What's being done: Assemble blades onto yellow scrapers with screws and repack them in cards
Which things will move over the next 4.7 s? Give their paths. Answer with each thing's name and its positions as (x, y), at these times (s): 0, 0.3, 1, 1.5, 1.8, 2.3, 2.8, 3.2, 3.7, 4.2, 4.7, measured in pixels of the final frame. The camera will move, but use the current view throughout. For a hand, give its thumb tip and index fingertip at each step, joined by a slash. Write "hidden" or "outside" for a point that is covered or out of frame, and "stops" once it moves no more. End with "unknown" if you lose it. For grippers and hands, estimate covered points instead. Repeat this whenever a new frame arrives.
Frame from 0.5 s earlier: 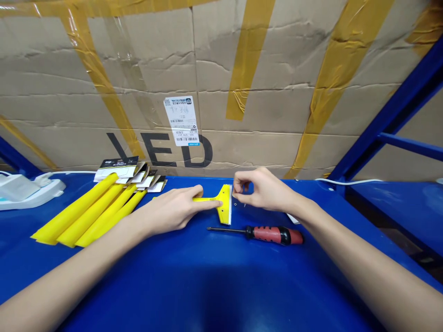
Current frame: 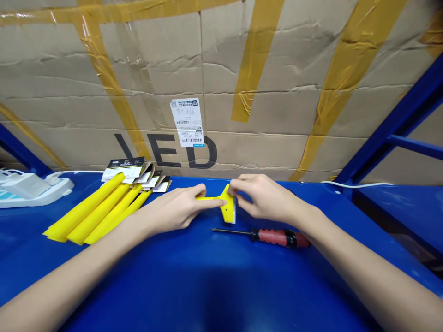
yellow scraper: (206, 199) (202, 195) (207, 196) (207, 195) (207, 194) (211, 203) (193, 211) (192, 214) (192, 220) stops
small silver nut: (241, 206) (241, 206) (236, 204) (232, 202) (230, 201) hidden hidden hidden hidden hidden hidden
left hand: (199, 205)/(224, 203) (200, 201)/(218, 199) (203, 202)/(222, 197) (202, 202)/(221, 196) (203, 202)/(225, 197) (205, 212)/(240, 209) (215, 197)/(223, 181) (210, 197)/(215, 180) (214, 202)/(222, 186) (212, 205)/(222, 188) (213, 206)/(224, 189)
right hand: (240, 194)/(235, 197) (249, 204)/(247, 204) (230, 200)/(234, 205) (238, 208)/(235, 209) (233, 191)/(240, 189) (230, 207)/(226, 194) (266, 204)/(260, 200) (266, 205)/(264, 205) (227, 188)/(230, 188) (222, 191)/(225, 178) (220, 190)/(224, 190)

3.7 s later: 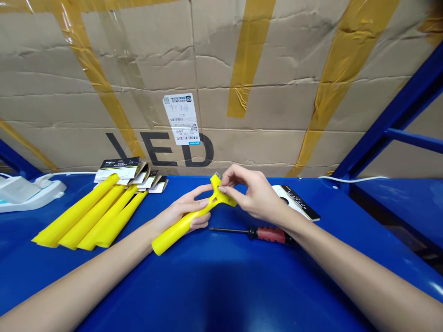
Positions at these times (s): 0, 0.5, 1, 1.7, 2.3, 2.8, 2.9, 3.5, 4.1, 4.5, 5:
yellow scraper: (188, 220) (189, 220) (189, 220) (190, 218) (191, 218) (189, 217) (188, 216) (188, 216) (179, 229) stops
red and black screwdriver: (262, 233) (262, 233) (262, 233) (262, 233) (262, 233) (262, 233) (262, 233) (262, 233) (272, 211) (278, 213) (276, 215)
small silver screw: hidden hidden hidden (216, 186) (216, 186) (215, 184) (213, 184) (211, 182) (204, 187) stops
small silver screw: (248, 205) (248, 205) (248, 205) (248, 205) (247, 205) (227, 197) (226, 197) (224, 194) (217, 197) stops
left hand: (211, 202)/(219, 185) (209, 205)/(219, 187) (210, 206)/(221, 188) (210, 203)/(217, 185) (210, 200)/(216, 185) (209, 200)/(216, 183) (208, 199)/(215, 182) (208, 199)/(212, 181) (203, 206)/(204, 190) stops
right hand: (224, 187)/(227, 187) (218, 190)/(222, 176) (217, 190)/(221, 189) (237, 182)/(236, 183) (251, 204)/(243, 202) (230, 197)/(233, 197) (230, 195)/(234, 197) (232, 185)/(242, 187) (276, 220)/(263, 206) (281, 220)/(271, 207) (279, 220)/(269, 209)

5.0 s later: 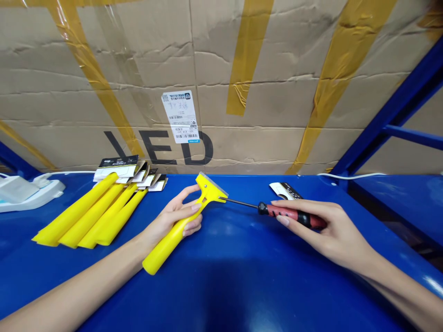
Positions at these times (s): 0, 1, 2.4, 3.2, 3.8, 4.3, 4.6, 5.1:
yellow scraper: (180, 227) (181, 228) (193, 254) (194, 252) (192, 252) (187, 241) (188, 244) (182, 241)
red and black screwdriver: (276, 211) (275, 211) (272, 209) (272, 209) (276, 204) (265, 190) (265, 200) (259, 198)
left hand: (204, 205)/(205, 189) (205, 206)/(205, 190) (219, 216)/(207, 197) (218, 217)/(209, 198) (220, 218)/(210, 198) (213, 209)/(201, 190) (212, 213)/(201, 193) (207, 211)/(199, 192)
right hand: (279, 216)/(268, 205) (280, 217)/(268, 206) (298, 193)/(292, 197) (297, 195)/(292, 196) (303, 192)/(302, 194) (285, 177)/(284, 175) (288, 183)/(284, 183) (280, 198)/(281, 187)

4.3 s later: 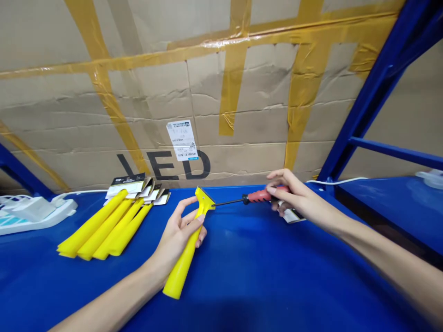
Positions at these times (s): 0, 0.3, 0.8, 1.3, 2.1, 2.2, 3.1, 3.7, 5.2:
red and black screwdriver: (255, 197) (256, 205) (250, 205) (252, 206) (257, 209) (257, 209) (256, 207) (257, 205) (248, 203)
right hand: (267, 185)/(270, 183) (270, 189)/(270, 190) (265, 202)/(268, 194) (269, 195)/(270, 198) (260, 215)/(260, 204) (259, 212)/(259, 207) (261, 208)/(260, 202) (274, 189)/(274, 190) (268, 200)/(265, 190)

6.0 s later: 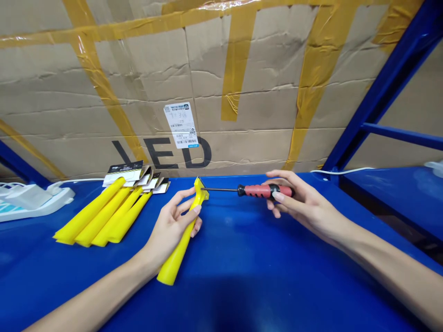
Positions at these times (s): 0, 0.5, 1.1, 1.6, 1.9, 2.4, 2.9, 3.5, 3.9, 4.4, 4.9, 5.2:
red and black screwdriver: (251, 191) (256, 193) (256, 192) (261, 194) (259, 193) (258, 195) (259, 196) (258, 197) (259, 200) (272, 207) (269, 203) (274, 212)
left hand: (209, 205)/(201, 191) (210, 207)/(203, 193) (211, 207)/(203, 192) (212, 206)/(204, 193) (211, 207)/(204, 194) (211, 207)/(203, 193) (213, 209)/(205, 195) (212, 211)/(206, 198) (213, 209)/(206, 195) (216, 210)/(208, 193) (207, 202)/(199, 180) (208, 204)/(200, 187)
right hand: (274, 188)/(267, 178) (277, 182)/(270, 182) (274, 188)/(275, 183) (279, 179)/(280, 187) (276, 185)/(278, 184) (276, 183)/(275, 185) (271, 197)/(269, 189) (270, 192)/(273, 191) (265, 190)/(269, 199) (267, 213)/(251, 199) (266, 192)/(255, 195) (259, 204)/(255, 200)

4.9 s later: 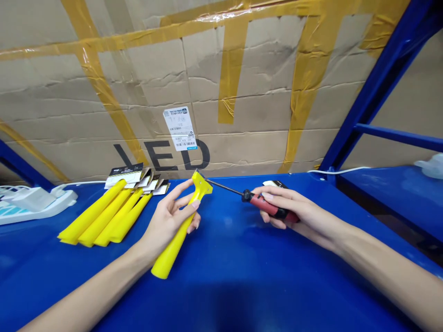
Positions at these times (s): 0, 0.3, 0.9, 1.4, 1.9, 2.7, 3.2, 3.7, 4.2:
yellow scraper: (182, 228) (186, 231) (202, 225) (228, 204) (224, 206) (216, 184) (222, 188) (221, 190) (228, 191)
red and black screwdriver: (257, 200) (264, 209) (255, 207) (274, 229) stops
black and white card sleeve: (276, 185) (276, 185) (276, 185) (280, 190) (286, 185) (264, 194) (262, 195) (255, 206) (260, 203)
left hand: (205, 201)/(198, 182) (206, 204)/(199, 188) (214, 194)/(221, 203) (221, 185)/(222, 188) (216, 191)/(218, 192) (201, 182)/(204, 175) (208, 183)/(210, 178) (206, 178)/(215, 175) (202, 180)/(203, 175)
right hand: (261, 192)/(251, 195) (255, 204)/(252, 200) (243, 206)/(240, 205) (284, 201)/(276, 186) (285, 193)/(284, 189) (266, 187)/(272, 203) (259, 197)/(270, 194) (251, 210)/(245, 194) (255, 208)/(251, 195)

